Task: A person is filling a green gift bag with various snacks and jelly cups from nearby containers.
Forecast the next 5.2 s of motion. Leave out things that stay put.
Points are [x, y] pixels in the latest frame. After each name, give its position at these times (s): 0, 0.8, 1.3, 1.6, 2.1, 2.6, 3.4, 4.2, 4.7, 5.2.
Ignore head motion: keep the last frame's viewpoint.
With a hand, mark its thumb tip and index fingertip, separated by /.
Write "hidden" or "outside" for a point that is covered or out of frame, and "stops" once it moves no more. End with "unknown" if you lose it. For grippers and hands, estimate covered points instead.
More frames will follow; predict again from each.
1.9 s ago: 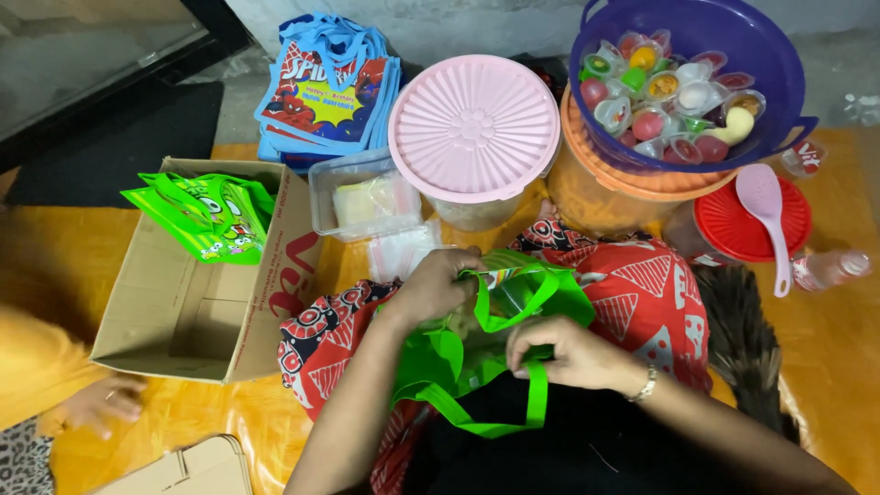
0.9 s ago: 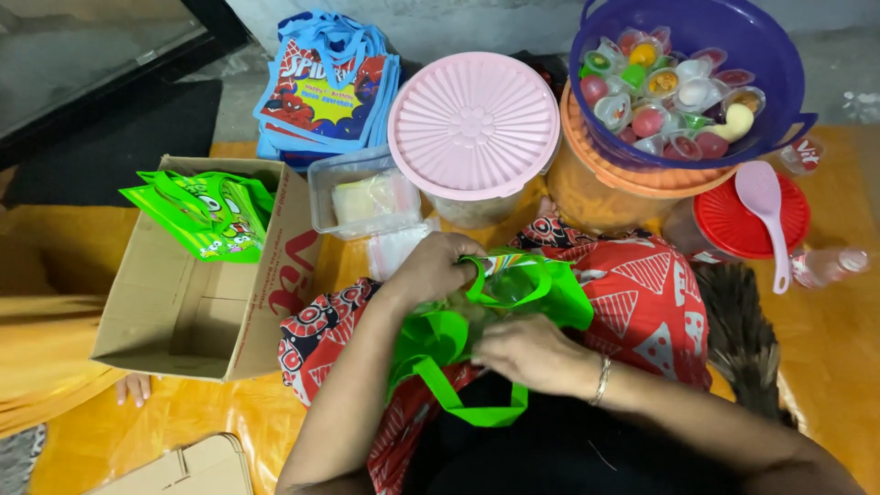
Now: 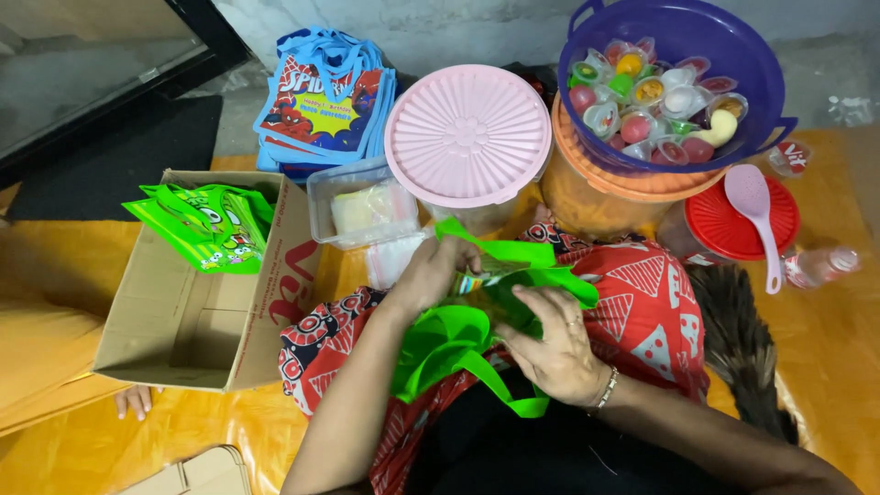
green frog-print gift bag: [484, 316] [484, 315] [482, 317] [481, 322] [487, 322] [481, 325] [479, 323] [484, 322] [499, 329] [420, 350]
left hand: [466, 241]/[484, 271] [500, 288]/[495, 286] [503, 293]/[500, 283] [500, 307]/[500, 287] [490, 297]/[482, 288] [500, 306]/[488, 294] [478, 291]/[489, 281] [470, 297]/[491, 287] [531, 347]/[541, 355] [425, 319]/[411, 315]
right hand: [502, 335]/[497, 327] [510, 300]/[505, 298] [504, 293]/[504, 284] [498, 295]/[510, 276] [494, 294]/[494, 287] [504, 293]/[502, 293] [532, 348]/[518, 275] [538, 302]/[545, 310] [518, 264]/[527, 256] [510, 269]/[521, 262]

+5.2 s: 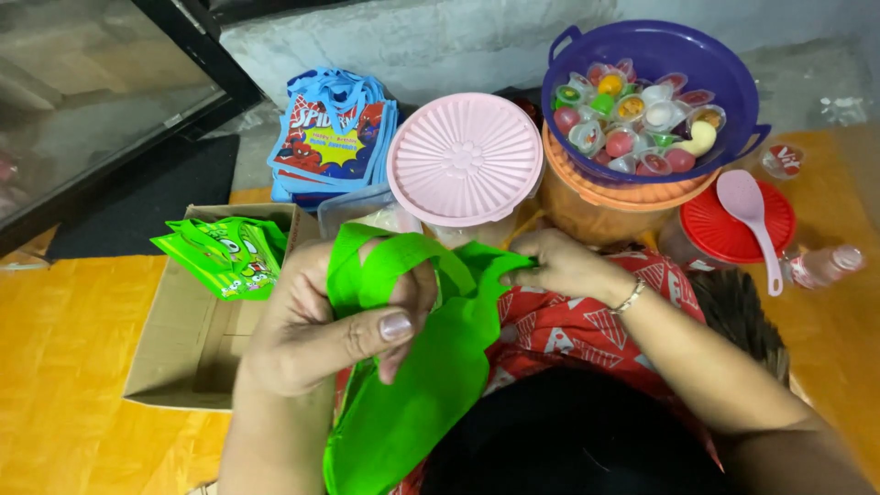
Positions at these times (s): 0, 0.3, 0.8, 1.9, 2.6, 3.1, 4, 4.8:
green frog-print gift bag: [419, 357] [410, 312] [418, 195] [419, 182] [408, 197] [411, 128] [462, 101] [475, 147]
left hand: [405, 318]/[397, 317] [336, 250]/[317, 266] [351, 113]/[329, 107] [315, 63]/[308, 75] outside/[377, 7] outside outside/[426, 9] outside
right hand: [508, 282]/[518, 276] [508, 202]/[528, 208] [493, 71]/[490, 71] [505, 94]/[507, 92] [478, 194]/[456, 175] [455, 81]/[453, 54] [405, 210]/[470, 118] [497, 255]/[535, 210]

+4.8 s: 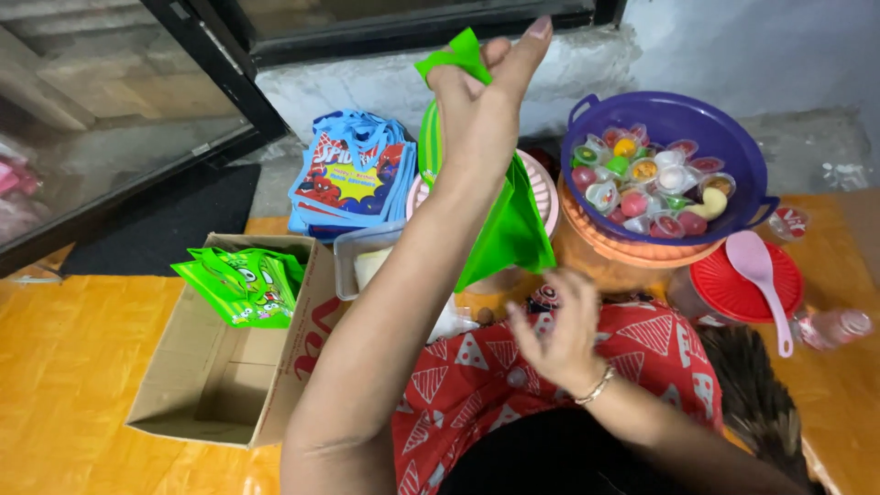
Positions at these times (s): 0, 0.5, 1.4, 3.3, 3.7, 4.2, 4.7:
green frog-print gift bag: [498, 213] [516, 202] [505, 211] [495, 215] [501, 228] [478, 216] [471, 216]
brown feather duster: [759, 406] [759, 406] [759, 406] hidden [701, 222] [563, 229] [518, 191]
left hand: [538, 30]/[504, 77] [560, 26]/[500, 75] [475, 52]/[444, 56] [426, 102]/[403, 89] [433, 113]/[404, 133] [420, 95]/[398, 107] [431, 68]/[412, 77]
right hand: [509, 304]/[547, 262] [483, 261]/[524, 237] [514, 297]/[530, 309] unknown

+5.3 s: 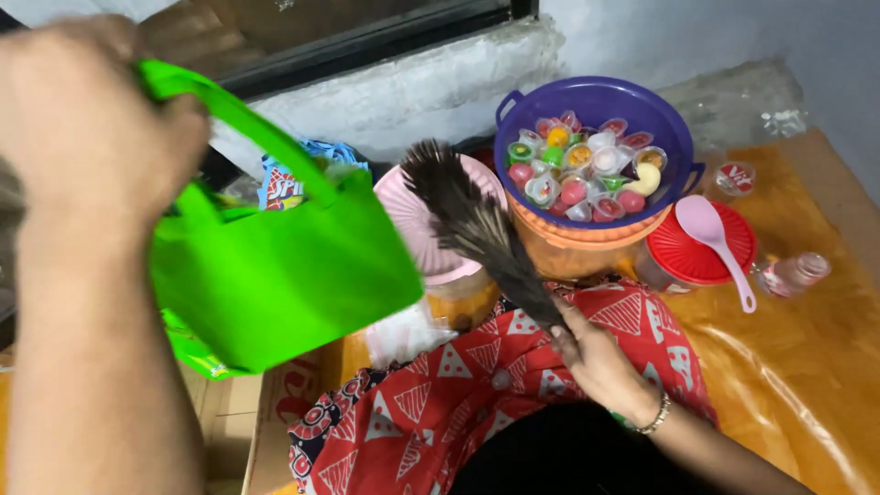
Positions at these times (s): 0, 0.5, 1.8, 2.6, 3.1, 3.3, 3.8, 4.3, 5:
green frog-print gift bag: [282, 275] [315, 245] [354, 216] [393, 268] [387, 238] [402, 227] [411, 229] [389, 216] [380, 236]
brown feather duster: [484, 241] [398, 171] [457, 225] [442, 171] [442, 171] [442, 171] [442, 171] [442, 171] [385, 233]
left hand: [189, 91]/[144, 76] [95, 59]/[168, 102] [114, 50]/[184, 59] [170, 41]/[216, 48] [179, 83]/[222, 81] [225, 100]/[255, 96] [256, 91]/[280, 83] [258, 95]/[291, 98] [221, 108]/[258, 106]
right hand: [557, 332]/[546, 294] [520, 318]/[507, 266] [494, 289]/[483, 244] [504, 330]/[474, 250] [461, 253]/[464, 246] [478, 234]/[464, 209] [403, 288]/[450, 192] [428, 283]/[434, 231] [484, 340]/[478, 284]

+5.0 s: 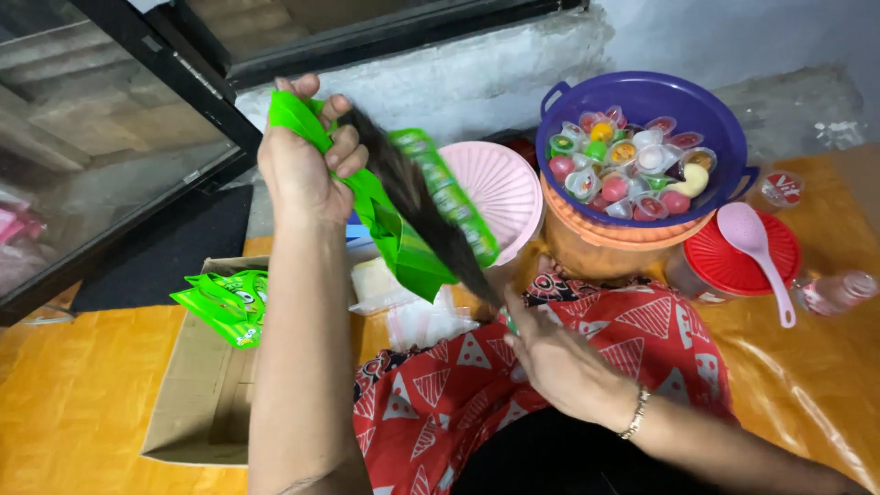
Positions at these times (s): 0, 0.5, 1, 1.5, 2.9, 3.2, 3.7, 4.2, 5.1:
green frog-print gift bag: [419, 220] [414, 221] [382, 242] [427, 387] [433, 345] [296, 343] [241, 352] [198, 384] [249, 358]
brown feather duster: [424, 217] [426, 207] [481, 190] [470, 183] stops
left hand: [279, 81]/[313, 82] [269, 71]/[306, 68] [288, 117]/[313, 128] [404, 325]/[428, 309] [314, 422]/[312, 409] [210, 420]/[203, 413] [185, 403]/[151, 360] [130, 403]/[118, 393] [189, 368]/[191, 360]
right hand: [512, 332]/[510, 276] [516, 336]/[513, 283] [510, 273]/[523, 230] [413, 378]/[392, 331] [403, 234]/[405, 225] [104, 327]/[117, 314] outside outside [161, 351]/[165, 348]

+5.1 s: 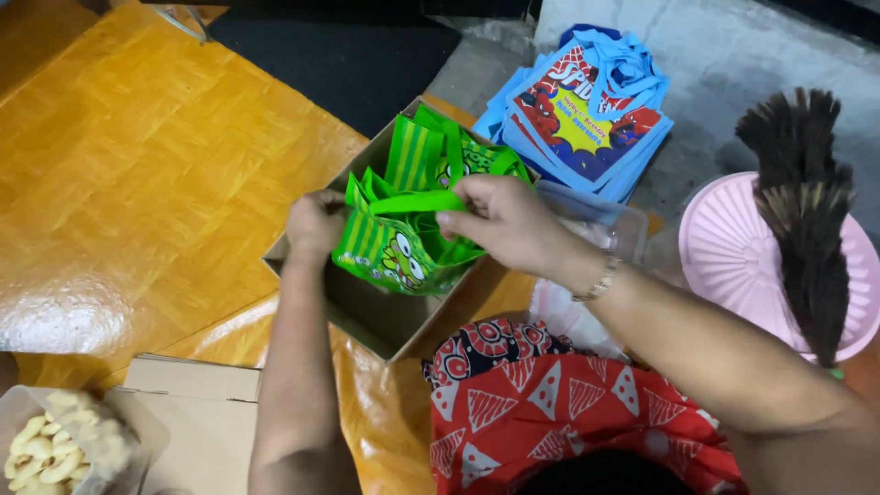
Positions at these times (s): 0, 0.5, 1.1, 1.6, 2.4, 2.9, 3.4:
green frog-print gift bag: [406, 245] [402, 232] [385, 228] [375, 216] stops
left hand: [341, 210]/[347, 203] [373, 197]/[335, 191] [356, 223]/[343, 218] [502, 285]/[480, 274] [567, 246]/[560, 233] [564, 253]/[543, 219] [585, 221]/[570, 238]
right hand: [438, 223]/[439, 220] [468, 174]/[485, 183] outside unknown

